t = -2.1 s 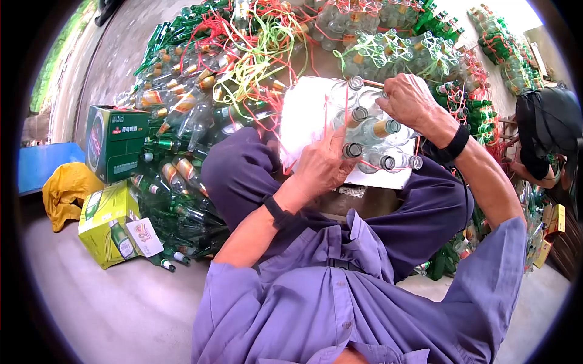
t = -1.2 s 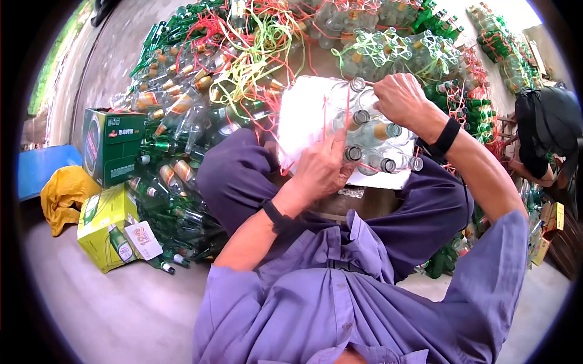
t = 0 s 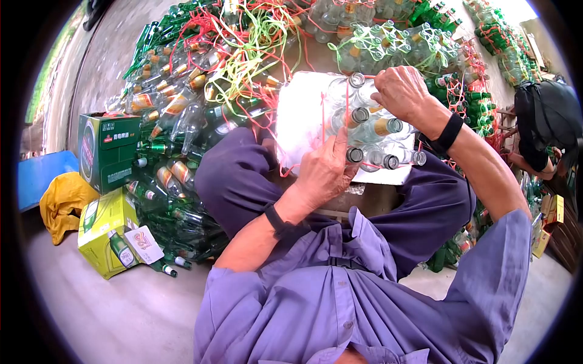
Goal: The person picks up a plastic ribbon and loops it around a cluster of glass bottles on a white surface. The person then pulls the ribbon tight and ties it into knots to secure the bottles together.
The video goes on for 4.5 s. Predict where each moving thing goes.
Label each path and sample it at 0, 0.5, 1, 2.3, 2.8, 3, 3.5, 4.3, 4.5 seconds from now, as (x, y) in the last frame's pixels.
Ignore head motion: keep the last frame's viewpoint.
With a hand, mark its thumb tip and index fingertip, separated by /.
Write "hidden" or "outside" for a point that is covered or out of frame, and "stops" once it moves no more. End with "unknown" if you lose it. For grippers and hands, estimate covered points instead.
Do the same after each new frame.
bluish clear bottle with gold neck label: (376, 129) (376, 129) (376, 129) (376, 129) (376, 129) (376, 129) (376, 129) (376, 114) (375, 113)
right hand: (374, 94)/(387, 88) (376, 83)/(391, 79) (376, 80)/(392, 76) (387, 165)/(391, 160) (388, 175)/(387, 171) (387, 179)/(387, 174) (396, 134)/(407, 121) (386, 114)/(402, 112) (382, 113)/(400, 113)

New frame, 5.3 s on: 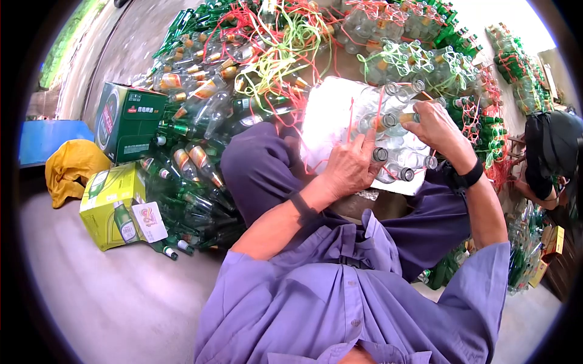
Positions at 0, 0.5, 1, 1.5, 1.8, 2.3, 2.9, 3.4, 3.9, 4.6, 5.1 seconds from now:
red plastic ribbon: (379, 116) (380, 117) (385, 165) (381, 163) (381, 163) (385, 165) (383, 163) (382, 165) (387, 169) (385, 168) (380, 166)
clear glass bottle: hidden hidden hidden hidden (437, 264) (437, 264) (437, 264) (430, 267) (424, 273) (514, 239) (479, 179)
left hand: (382, 162)/(372, 122) (387, 159)/(382, 123) (388, 160)/(383, 131) (384, 156)/(380, 129) (384, 156)/(381, 130) (388, 159)/(382, 130) (387, 160)/(379, 132) (386, 158)/(378, 131) (388, 159)/(384, 131) (387, 160)/(382, 126) (385, 161)/(376, 121)
right hand: (409, 122)/(423, 119) (483, 130)/(486, 122) (489, 207)/(488, 210) (468, 251)/(469, 261) (435, 268)/(437, 280) (419, 271)/(423, 274) (430, 279)/(434, 284) (429, 272)/(423, 278) (438, 279)/(436, 284) (527, 272)/(526, 272) (535, 226)/(535, 217)

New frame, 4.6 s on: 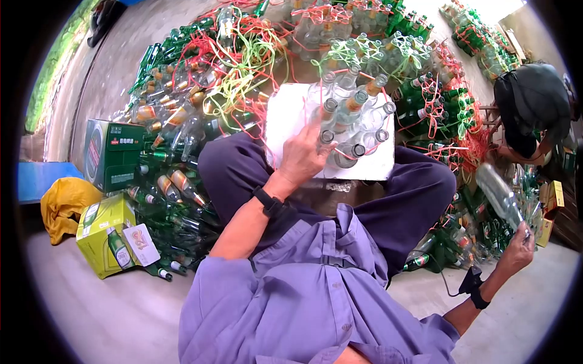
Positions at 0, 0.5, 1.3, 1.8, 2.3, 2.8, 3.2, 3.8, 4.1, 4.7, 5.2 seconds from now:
clear glass bottle: (499, 194) (426, 132) (361, 116) (350, 116) (346, 113) (343, 114) (343, 114) (348, 110) (346, 112) (344, 115) (343, 119)
left hand: (335, 142)/(323, 111) (335, 143)/(318, 109) (336, 143)/(319, 112) (336, 143)/(316, 103) (335, 144)/(316, 113) (334, 143)/(313, 107) stops
right hand: (524, 222)/(523, 223) (502, 154)/(500, 146) (384, 103)/(399, 105) (368, 119)/(380, 111) (366, 109)/(383, 105) (359, 114)/(378, 111) (361, 106)/(379, 103) (367, 101)/(377, 91) (362, 106)/(377, 100) (356, 113)/(367, 104) (354, 117)/(359, 103)

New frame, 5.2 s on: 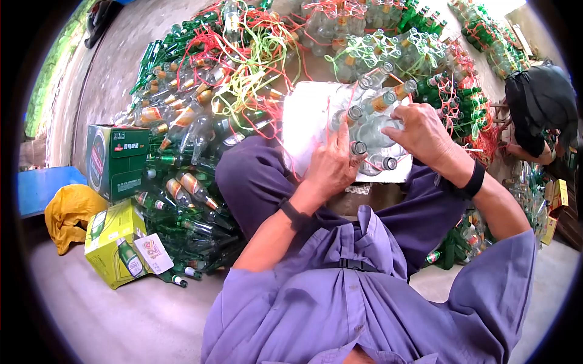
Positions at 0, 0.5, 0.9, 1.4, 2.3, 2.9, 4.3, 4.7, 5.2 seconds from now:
red plastic ribbon: (363, 160) (364, 158) (364, 160) (349, 164) (349, 171) (369, 167) (371, 166) (377, 175) (384, 172)
clear glass bottle: (377, 131) (367, 130) (367, 128) (364, 129) (377, 133) stops
left hand: (366, 153)/(342, 113) (365, 152)/(342, 113) (364, 153)/(342, 119) (347, 169)/(339, 154) (353, 201)/(351, 195) (379, 171)/(377, 158) (389, 131)/(391, 118) stops
right hand: (388, 129)/(394, 114) (373, 136)/(378, 123) (370, 134)/(376, 124) (372, 129)/(376, 125) (357, 171)/(354, 169) (355, 164)/(350, 170) (361, 167)/(360, 182) (382, 179)/(387, 187) (397, 176)/(407, 184)

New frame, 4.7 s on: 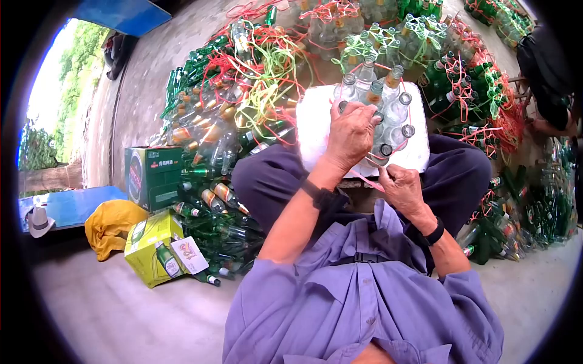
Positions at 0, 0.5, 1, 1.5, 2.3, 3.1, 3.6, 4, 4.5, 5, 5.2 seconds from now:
red plastic ribbon: (373, 164) (377, 160) (383, 159) (390, 149) (394, 162) (391, 165) (387, 171) (387, 163) (394, 153) stops
left hand: (378, 117)/(376, 107) (378, 117)/(376, 108) (378, 117)/(376, 108) (383, 137)/(390, 121) (399, 157)/(397, 139) (404, 156)/(396, 135) (405, 146)/(392, 129) (390, 138)/(388, 127) (376, 132)/(378, 122) stops
right hand: (381, 167)/(388, 176) (389, 162)/(402, 169) (399, 148)/(406, 158) (390, 143)/(392, 160) (390, 142)/(389, 165) (391, 157)/(384, 168) (391, 164)/(387, 176) (367, 189)/(362, 200) (393, 163)/(384, 178) (396, 165)/(387, 177) (396, 174)/(386, 178)

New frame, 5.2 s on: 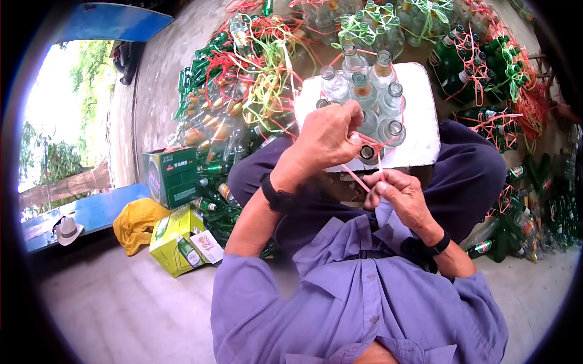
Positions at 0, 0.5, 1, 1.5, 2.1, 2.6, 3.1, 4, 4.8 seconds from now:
left hand: (354, 134)/(354, 120) (354, 131)/(353, 118) (354, 133)/(352, 121) (358, 134)/(356, 125) (362, 130)/(359, 123) (364, 127)/(364, 119) (348, 123)/(353, 112) (350, 102)/(362, 100) (375, 161)/(376, 126)
right hand: (379, 181)/(369, 184) (381, 181)/(373, 194) (379, 184)/(371, 195) (372, 186)/(363, 196) (376, 200)/(369, 216) (387, 195)/(378, 207) (401, 172)/(394, 179) (395, 173)/(392, 187) (397, 181)/(394, 199)

